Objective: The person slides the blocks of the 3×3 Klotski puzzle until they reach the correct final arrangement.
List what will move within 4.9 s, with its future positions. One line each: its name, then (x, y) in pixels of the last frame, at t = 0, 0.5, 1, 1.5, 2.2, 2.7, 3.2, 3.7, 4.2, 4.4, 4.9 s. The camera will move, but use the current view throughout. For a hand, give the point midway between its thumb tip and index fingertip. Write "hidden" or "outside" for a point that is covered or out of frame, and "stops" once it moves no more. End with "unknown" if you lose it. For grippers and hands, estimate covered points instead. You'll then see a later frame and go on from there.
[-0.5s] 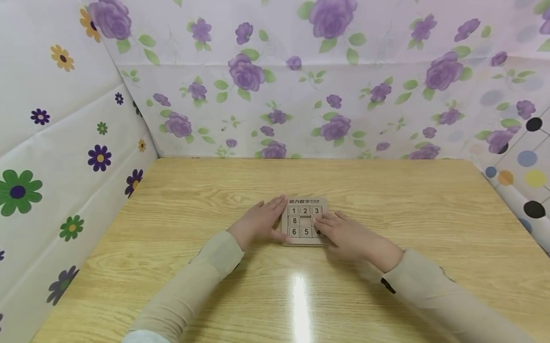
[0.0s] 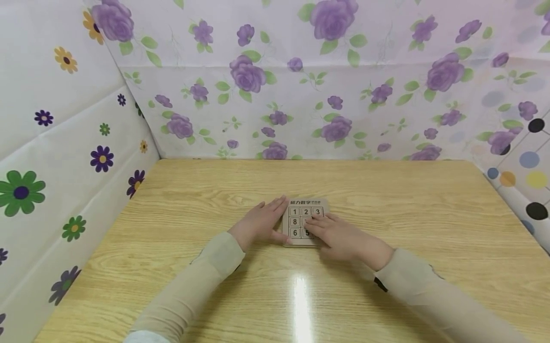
wooden number 7 tile: (307, 222) (306, 221) (306, 221) (306, 221) (306, 221) (306, 221) (306, 221) (306, 221) (305, 221) (297, 222) (295, 221)
wooden number 4 tile: (319, 232) (319, 231) (318, 221) stops
wooden number 6 tile: (295, 232) (295, 232) (295, 232) (295, 232) (295, 232) (304, 232) hidden hidden hidden hidden (307, 232)
right hand: (310, 233) (320, 239) (318, 230) (308, 241) (310, 239) (303, 241) (301, 233) (298, 242) (304, 234) (299, 235) (311, 232)

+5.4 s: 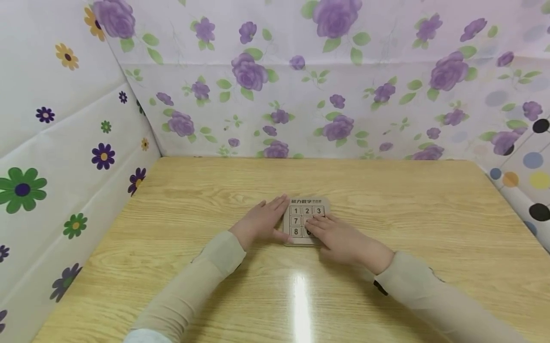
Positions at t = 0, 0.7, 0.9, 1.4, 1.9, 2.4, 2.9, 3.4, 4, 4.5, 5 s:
wooden number 4 tile: (308, 221) (308, 221) (308, 221) (308, 221) (308, 221) (308, 221) (308, 221) (308, 221) (308, 221) (305, 221) (295, 220)
wooden number 6 tile: (308, 232) (308, 232) (308, 232) (308, 232) (320, 231) hidden hidden hidden hidden hidden hidden
wooden number 8 tile: (296, 232) (296, 232) (296, 232) (296, 232) (296, 232) (296, 231) (309, 231) hidden hidden (308, 231) (308, 231)
right hand: (309, 234) (320, 237) (320, 231) (310, 240) (322, 241) (300, 240) (312, 238) (299, 232) (301, 240) (309, 231) (302, 231)

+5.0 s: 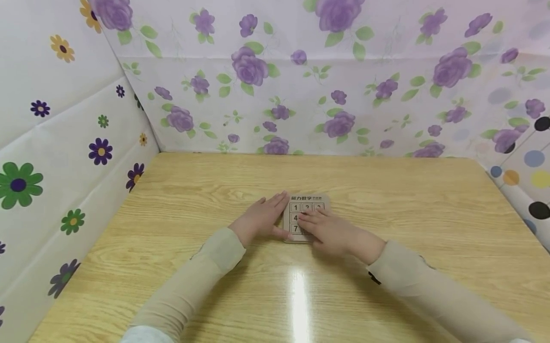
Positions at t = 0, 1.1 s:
right hand: (302, 228) (314, 229)

